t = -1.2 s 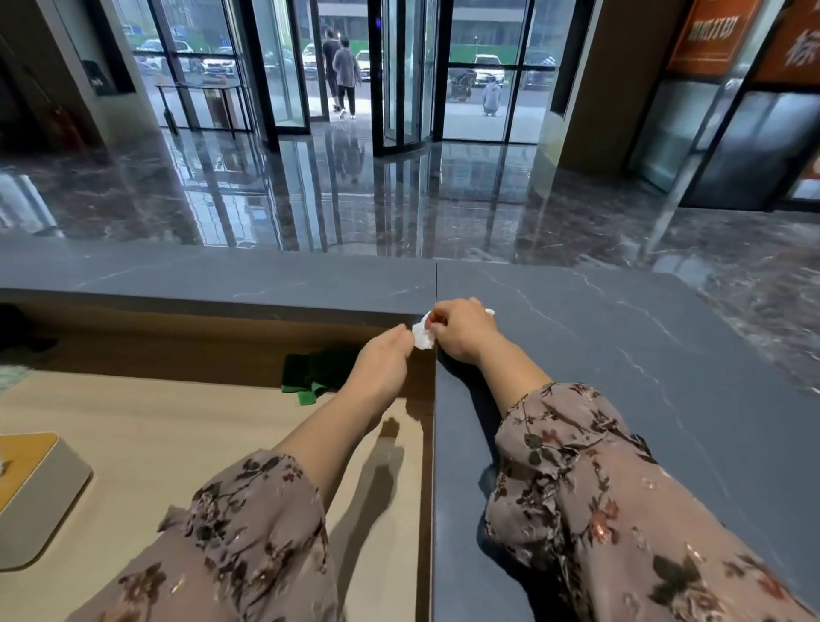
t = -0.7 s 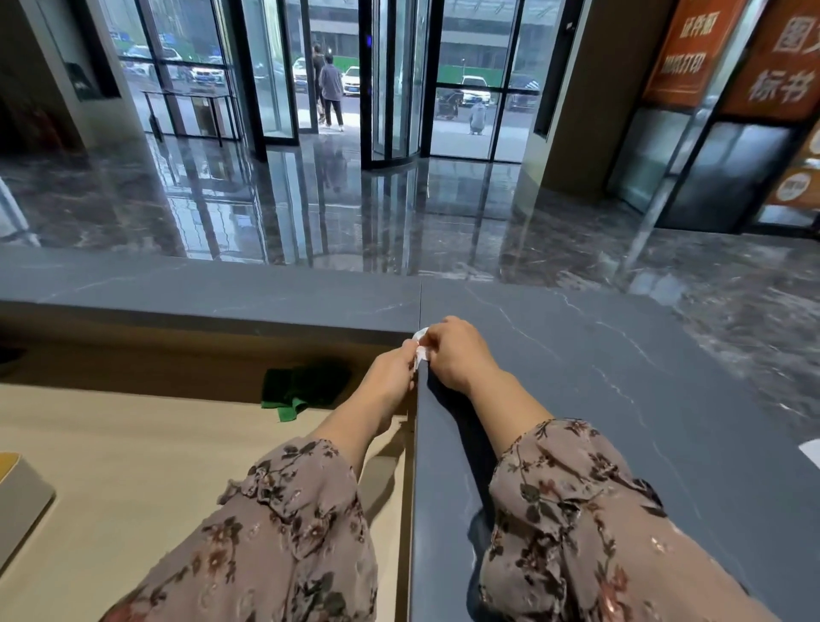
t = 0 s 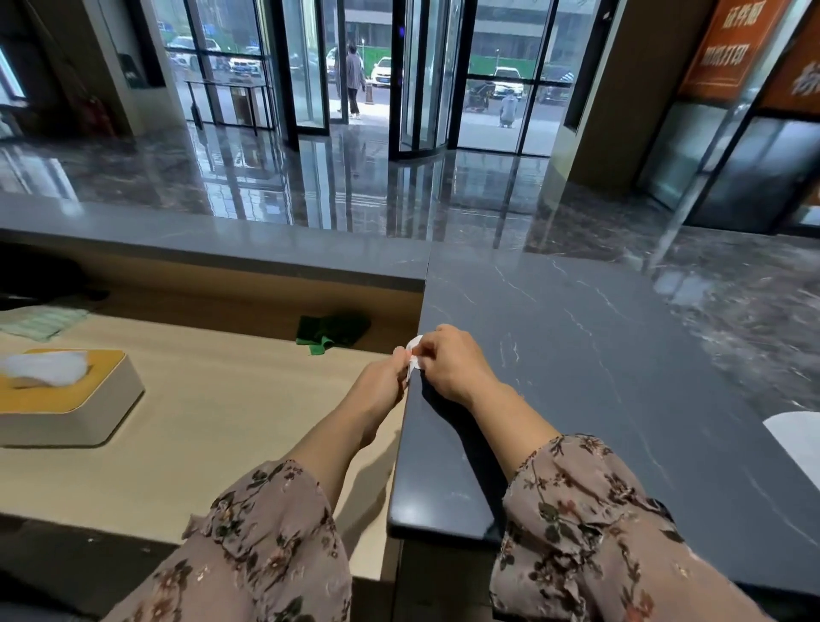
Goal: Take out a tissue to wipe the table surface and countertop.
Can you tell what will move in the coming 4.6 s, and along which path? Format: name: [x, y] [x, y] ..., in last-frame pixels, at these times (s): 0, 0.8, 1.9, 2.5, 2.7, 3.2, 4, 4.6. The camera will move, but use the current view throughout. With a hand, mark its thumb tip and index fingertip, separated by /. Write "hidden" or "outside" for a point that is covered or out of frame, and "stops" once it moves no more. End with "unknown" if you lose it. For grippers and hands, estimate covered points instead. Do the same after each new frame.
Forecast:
white tissue: [414, 351] [392, 463] [536, 484] [808, 547] [815, 530] [733, 475] [747, 558] outside
left hand: [400, 347]/[426, 369] [368, 451]/[382, 474] [507, 485]/[509, 454] [586, 481]/[564, 479] [586, 479]/[567, 464] [580, 476]/[564, 481] [593, 593]/[618, 553] outside
right hand: [422, 353]/[414, 354] [406, 480]/[403, 491] [566, 561]/[563, 530] outside outside [780, 551]/[729, 503] [750, 620]/[726, 585] outside

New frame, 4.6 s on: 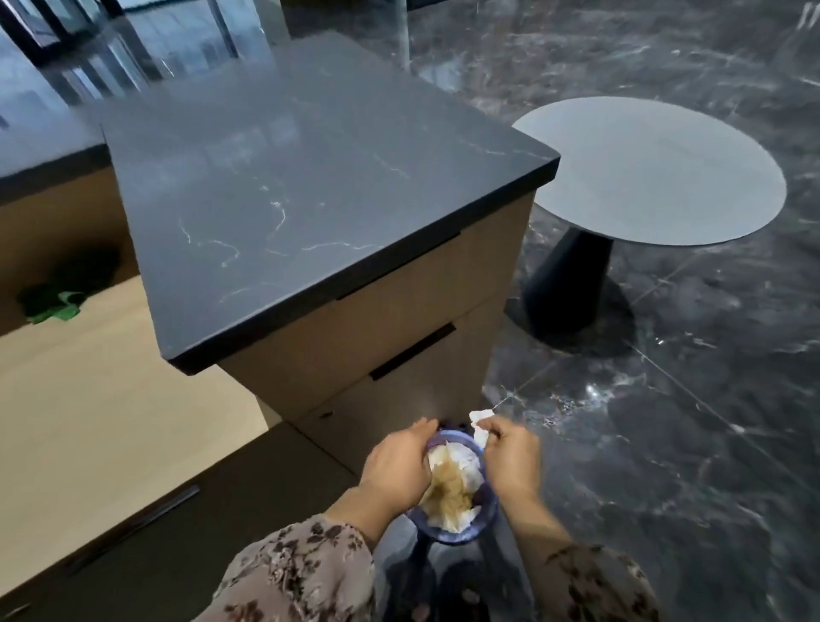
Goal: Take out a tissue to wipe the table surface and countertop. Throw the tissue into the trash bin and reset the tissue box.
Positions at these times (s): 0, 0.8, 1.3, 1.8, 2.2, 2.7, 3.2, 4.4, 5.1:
white tissue: [480, 426] [442, 484] [438, 498] [438, 498] [438, 498] hidden hidden hidden hidden
left hand: [426, 448]/[439, 412] [425, 472]/[438, 461] [443, 460]/[453, 445] [407, 429]/[409, 407] [285, 465]/[299, 456] outside outside outside outside
right hand: [497, 441]/[475, 423] [457, 471]/[449, 464] [467, 455]/[456, 455] [429, 415]/[444, 448] [276, 444]/[294, 480] outside/[35, 512] outside outside outside

